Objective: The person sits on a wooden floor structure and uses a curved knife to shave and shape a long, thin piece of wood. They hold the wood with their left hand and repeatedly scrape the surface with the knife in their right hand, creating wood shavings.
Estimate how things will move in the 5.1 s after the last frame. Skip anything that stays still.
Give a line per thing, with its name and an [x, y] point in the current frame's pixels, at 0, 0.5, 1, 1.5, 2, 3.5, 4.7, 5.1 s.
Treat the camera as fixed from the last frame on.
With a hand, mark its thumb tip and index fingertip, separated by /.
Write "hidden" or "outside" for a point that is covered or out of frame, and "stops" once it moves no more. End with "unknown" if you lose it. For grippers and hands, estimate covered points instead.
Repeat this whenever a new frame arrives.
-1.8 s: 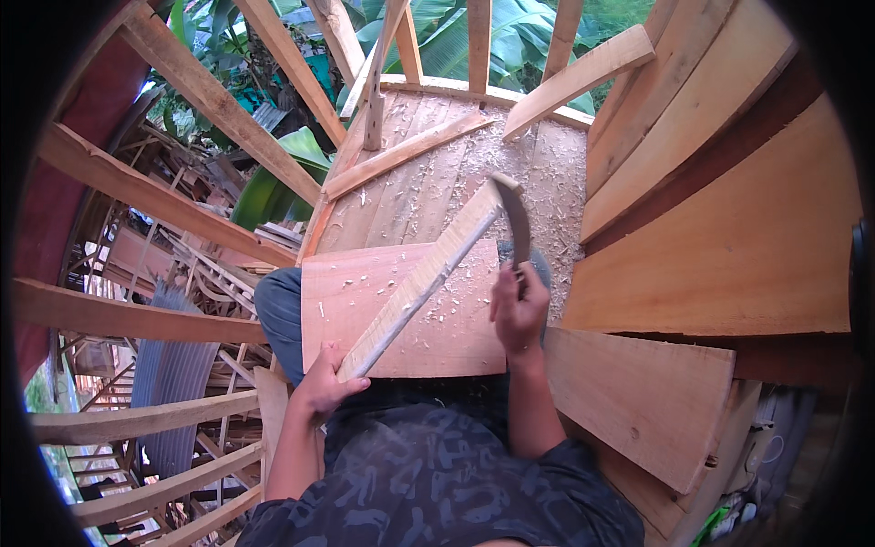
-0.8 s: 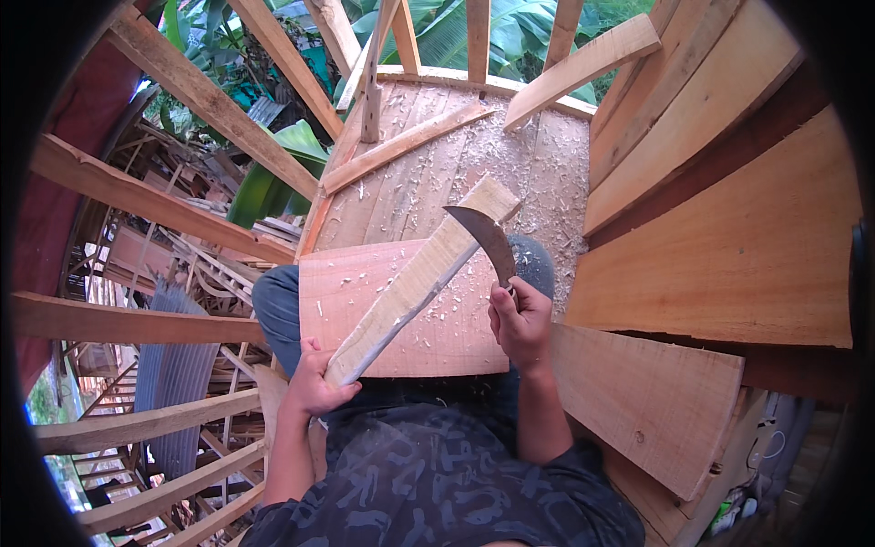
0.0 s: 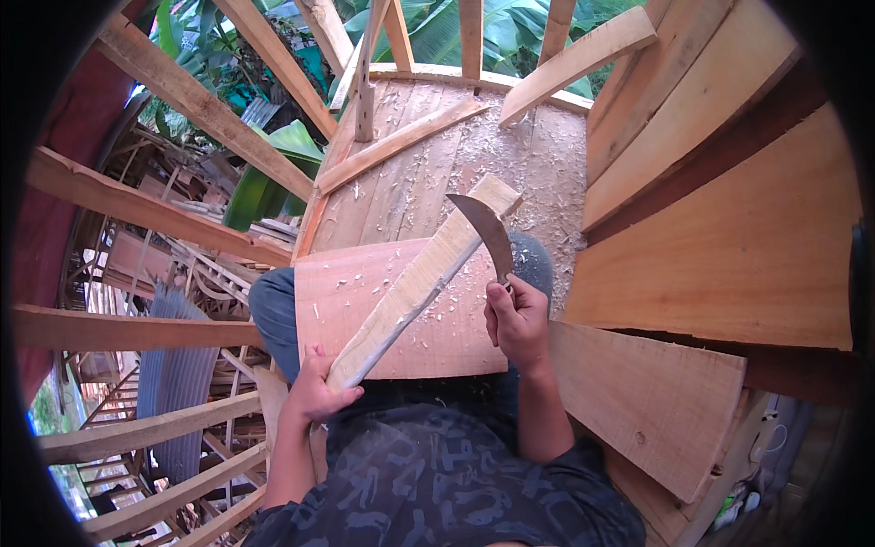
long pale wooden strip: [420, 284] [442, 288] [439, 292] [454, 293] [435, 277] [393, 276] [384, 267] [378, 267]
curved knife: [496, 242] [523, 244] [543, 234] [583, 243] [548, 240] [492, 253] [442, 286] [491, 248]
left hand: [358, 395]/[353, 368] [375, 399]/[362, 386] [377, 404]/[363, 385] [383, 378]/[366, 354] [390, 347]/[370, 335] [325, 359]/[302, 338] [311, 353]/[287, 337] [306, 353]/[281, 337]
right hand: [488, 284]/[490, 303] [501, 279]/[506, 292] [521, 272]/[511, 287] [514, 274]/[531, 285] [510, 276]/[514, 295] [476, 281]/[488, 298] [470, 323]/[471, 327] [488, 307]/[482, 321]

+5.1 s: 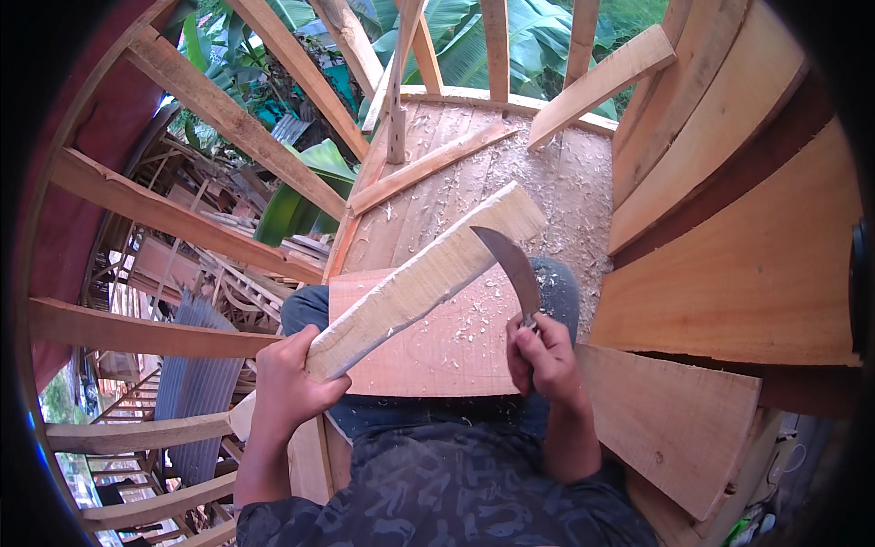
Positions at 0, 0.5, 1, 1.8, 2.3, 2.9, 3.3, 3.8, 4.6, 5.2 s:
long pale wooden strip: [410, 290] [427, 290] [421, 296] [430, 287] [429, 285] [438, 288] [433, 286] [457, 291] [429, 274] [471, 296]
curved knife: [520, 273] [549, 280] [527, 271] [532, 267] [537, 261] [542, 262] [525, 272] [582, 274] [626, 266] [594, 278]
left hand: [338, 370]/[314, 354] [352, 367]/[331, 350] [353, 371]/[331, 351] [358, 366]/[335, 351] [360, 367]/[344, 346] [365, 368]/[350, 345] [363, 367]/[346, 347] [383, 370]/[368, 350] [393, 376]/[379, 358] [405, 393]/[396, 368]
right hand: [516, 330]/[510, 344] [520, 316]/[521, 320] [527, 320]/[520, 334] [518, 323]/[513, 333] [530, 314]/[521, 327] [527, 317]/[521, 326] [526, 318]/[518, 330] [555, 304]/[551, 308] [582, 296]/[574, 301] [564, 305]/[560, 310]

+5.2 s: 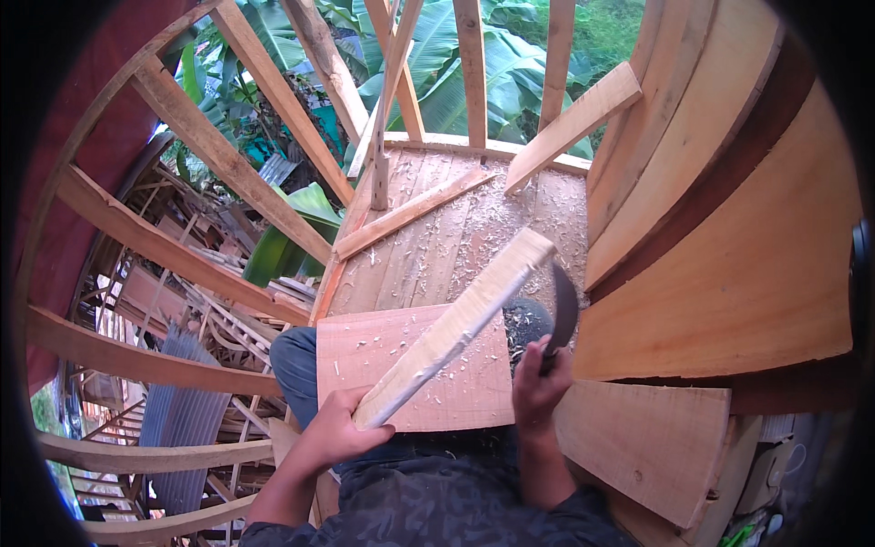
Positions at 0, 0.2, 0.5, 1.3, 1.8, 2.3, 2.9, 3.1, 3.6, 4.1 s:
long pale wooden strip: [448, 336] [434, 325] [440, 333] [442, 330] [442, 345] [408, 343] [431, 346] [425, 346] [411, 344] [412, 341]
curved knife: [565, 315] [585, 315] [533, 304] [538, 311] [546, 327] [492, 315] [547, 302] [529, 301] [489, 305] [491, 305]
left hand: [389, 427]/[380, 404] [388, 420]/[379, 398] [385, 416]/[370, 392] [381, 423]/[374, 399] [390, 442]/[386, 428] [358, 432]/[357, 406] [388, 445]/[384, 431] [386, 442]/[376, 430] [372, 438]/[375, 416] [373, 436]/[375, 415]
right hand: [537, 342]/[534, 347] [540, 345]/[535, 350] [520, 344]/[516, 357] [508, 363]/[509, 367] [503, 367]/[512, 359] [486, 362]/[480, 348] [521, 341]/[533, 330] [508, 352]/[511, 336] [489, 365]/[486, 350] [499, 356]/[496, 341]

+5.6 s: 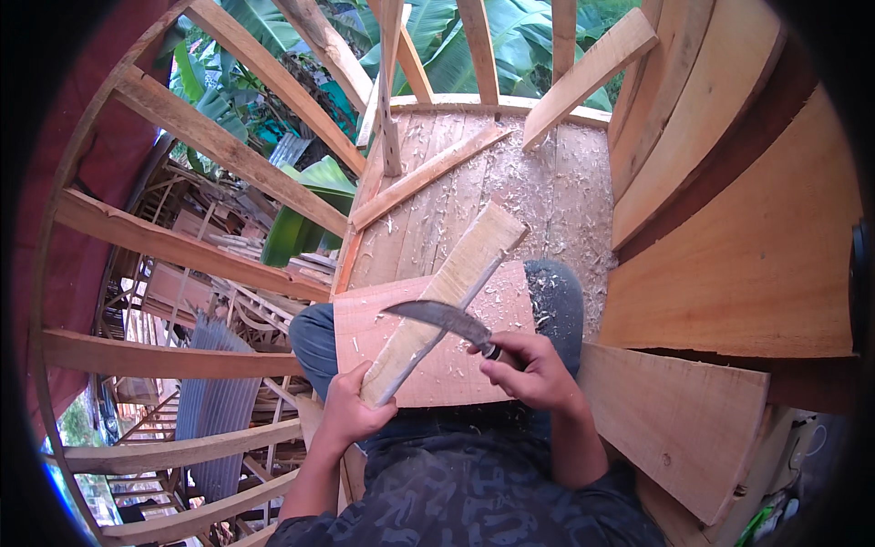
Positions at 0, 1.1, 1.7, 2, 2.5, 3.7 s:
long pale wooden strip: [440, 306] [452, 322] [445, 313] [450, 311] [441, 316] [452, 331]
curved knife: [455, 321] [559, 256] [521, 267] [525, 265] [531, 267] [547, 266]
left hand: [390, 398]/[383, 374] [405, 411]/[405, 386] [394, 405]/[392, 375] [399, 406]/[400, 377] [400, 413]/[402, 391] [405, 431]/[402, 419]
right hand: [495, 349]/[485, 337] [541, 310]/[546, 290] [528, 325]/[521, 308] [525, 323]/[532, 302] [525, 328]/[526, 304] [535, 314]/[539, 300]

